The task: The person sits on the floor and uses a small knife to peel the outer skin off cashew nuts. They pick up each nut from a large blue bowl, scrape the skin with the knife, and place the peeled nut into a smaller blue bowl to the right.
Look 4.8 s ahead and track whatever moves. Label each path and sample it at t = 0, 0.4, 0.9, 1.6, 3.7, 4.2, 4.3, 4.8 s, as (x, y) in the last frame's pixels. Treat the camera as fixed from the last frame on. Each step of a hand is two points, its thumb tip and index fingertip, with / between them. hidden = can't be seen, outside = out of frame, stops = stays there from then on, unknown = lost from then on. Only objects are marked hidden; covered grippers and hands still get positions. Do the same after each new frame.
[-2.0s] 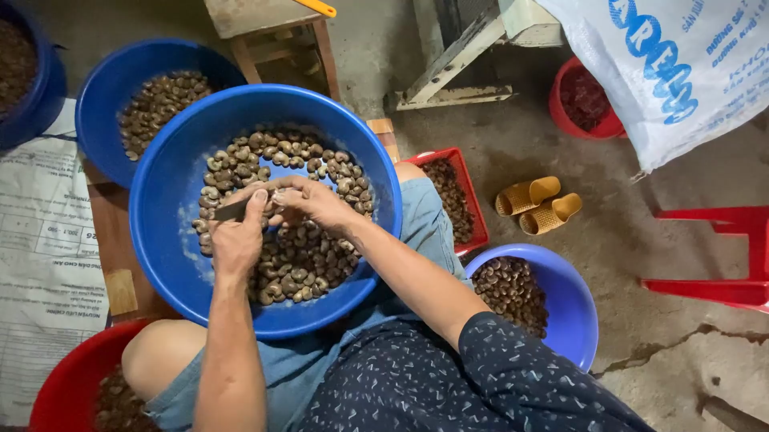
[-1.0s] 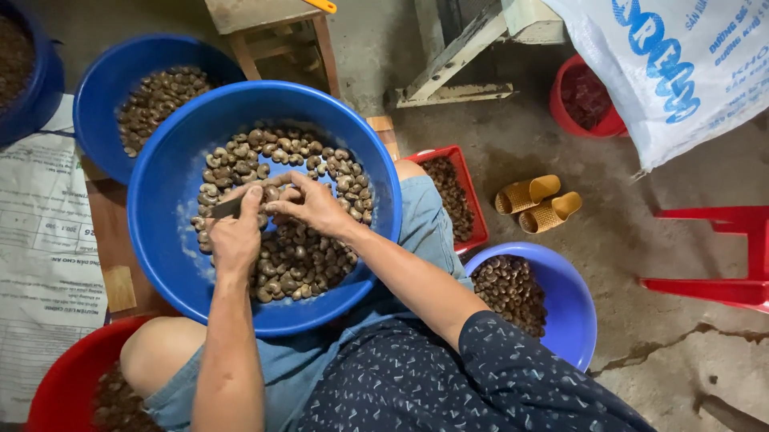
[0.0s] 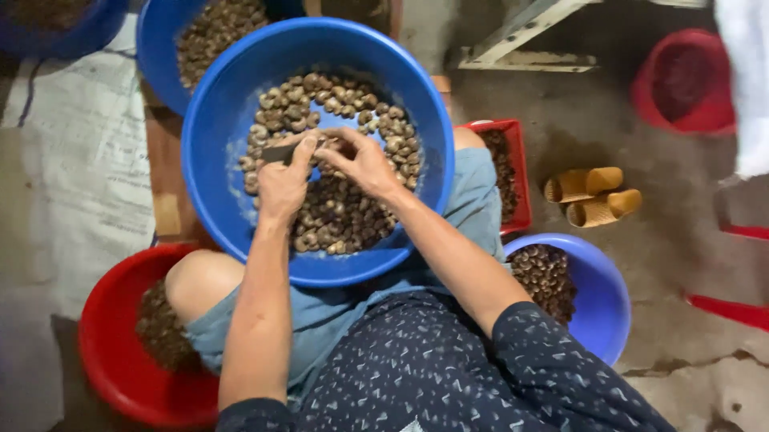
small dark knife: (279, 154) (272, 156) (267, 156) (281, 154) (294, 160) stops
cashew nut: (321, 142) (316, 143) (367, 131) hidden hidden hidden hidden hidden
left hand: (311, 141)/(312, 137) (310, 141)/(311, 135) (296, 135)/(301, 131) (303, 141)/(309, 138) (310, 149)/(313, 145) stops
right hand: (321, 158)/(321, 135) (326, 146)/(316, 138) (366, 135)/(360, 123) (547, 251)/(558, 255) unknown

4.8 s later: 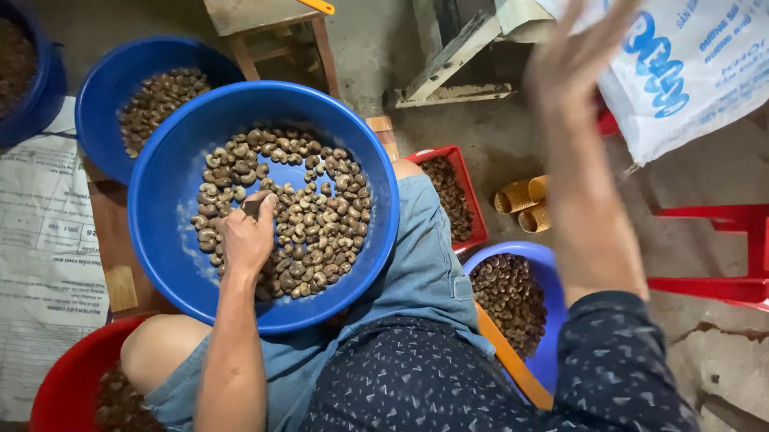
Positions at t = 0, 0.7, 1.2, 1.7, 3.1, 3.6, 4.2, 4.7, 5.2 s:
small dark knife: (252, 208) (265, 213) (264, 213) (245, 208) (233, 211) stops
cashew nut: hidden hidden hidden (292, 182) (276, 195) stops
right hand: (576, 3)/outside (314, 179)/(313, 167) (318, 169)/(318, 164) (295, 182)/(294, 168) (283, 198)/(279, 185) stops

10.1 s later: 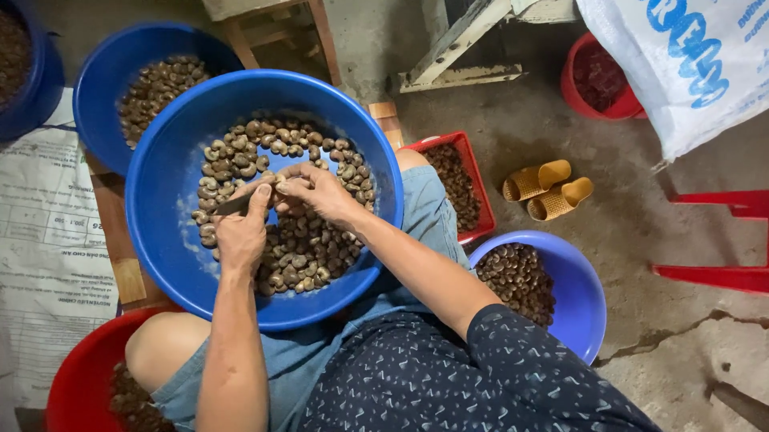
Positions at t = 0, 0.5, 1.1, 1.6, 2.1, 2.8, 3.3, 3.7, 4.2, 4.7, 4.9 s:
small dark knife: (233, 205) (233, 205) (239, 207) (241, 205) (237, 206) (223, 202) (235, 194) (242, 199) (249, 198) stops
cashew nut: hidden hidden hidden hidden hidden hidden hidden hidden hidden (316, 186) (294, 182)
left hand: (266, 186)/(268, 181) (265, 187)/(267, 183) (271, 188)/(274, 185) (268, 188)/(272, 184) (269, 189)/(272, 185) (245, 183)/(247, 175) (258, 181)/(260, 171) (265, 187)/(267, 188) (268, 184)/(273, 178) (272, 188)/(275, 184) (272, 187)/(279, 182)
right hand: (285, 185)/(282, 175) (286, 192)/(281, 175) (284, 196)/(280, 175) (285, 199)/(284, 177) (285, 198)/(292, 183) (462, 192)/(468, 188) (496, 223)/(507, 208) (325, 171)/(318, 163) (338, 181)/(333, 176) (317, 189)/(321, 177) (297, 188)/(298, 181)

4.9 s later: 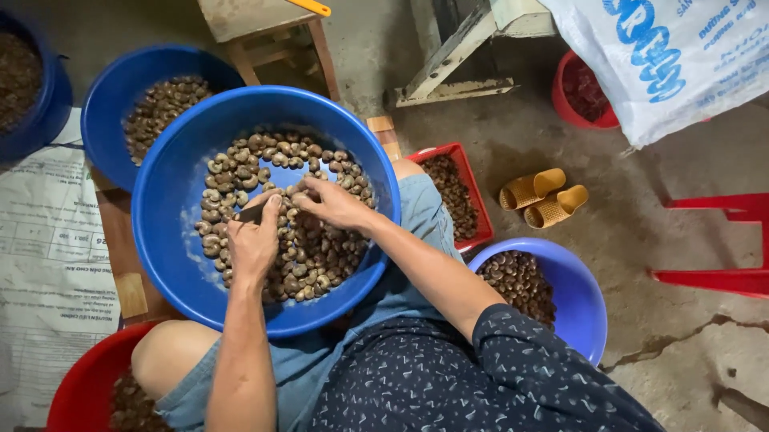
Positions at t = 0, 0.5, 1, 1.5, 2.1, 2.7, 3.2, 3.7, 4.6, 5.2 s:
small dark knife: (251, 214) (241, 215) (234, 216) (237, 215) (237, 216) (232, 216) (238, 217) stops
right hand: (295, 200)/(296, 193) (291, 198)/(282, 187) (292, 201)/(286, 185) (295, 201)/(292, 185) (292, 201)/(290, 183) (295, 197)/(294, 180) (290, 208)/(286, 186) stops

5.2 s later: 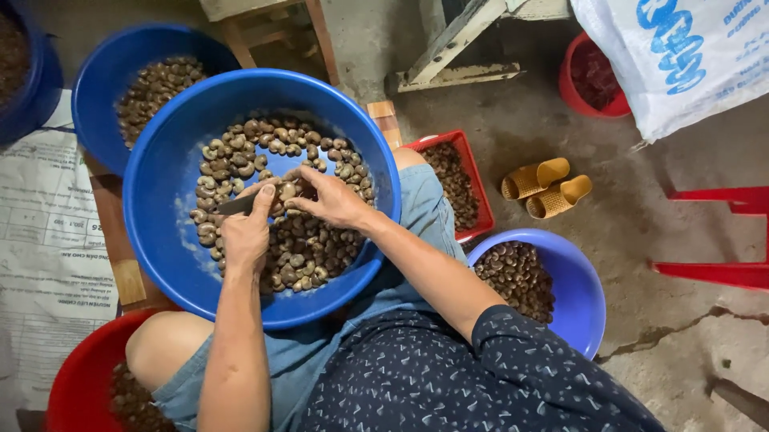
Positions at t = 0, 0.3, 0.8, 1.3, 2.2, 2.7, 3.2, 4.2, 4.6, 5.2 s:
left hand: (270, 187)/(271, 185) (271, 188)/(274, 184) (273, 186)/(276, 184) (280, 190)/(281, 187) (279, 190)/(281, 186) (281, 194)/(283, 189) (282, 196)/(285, 193) (277, 192)/(280, 188) (264, 187)/(270, 183) (268, 188)/(274, 182)

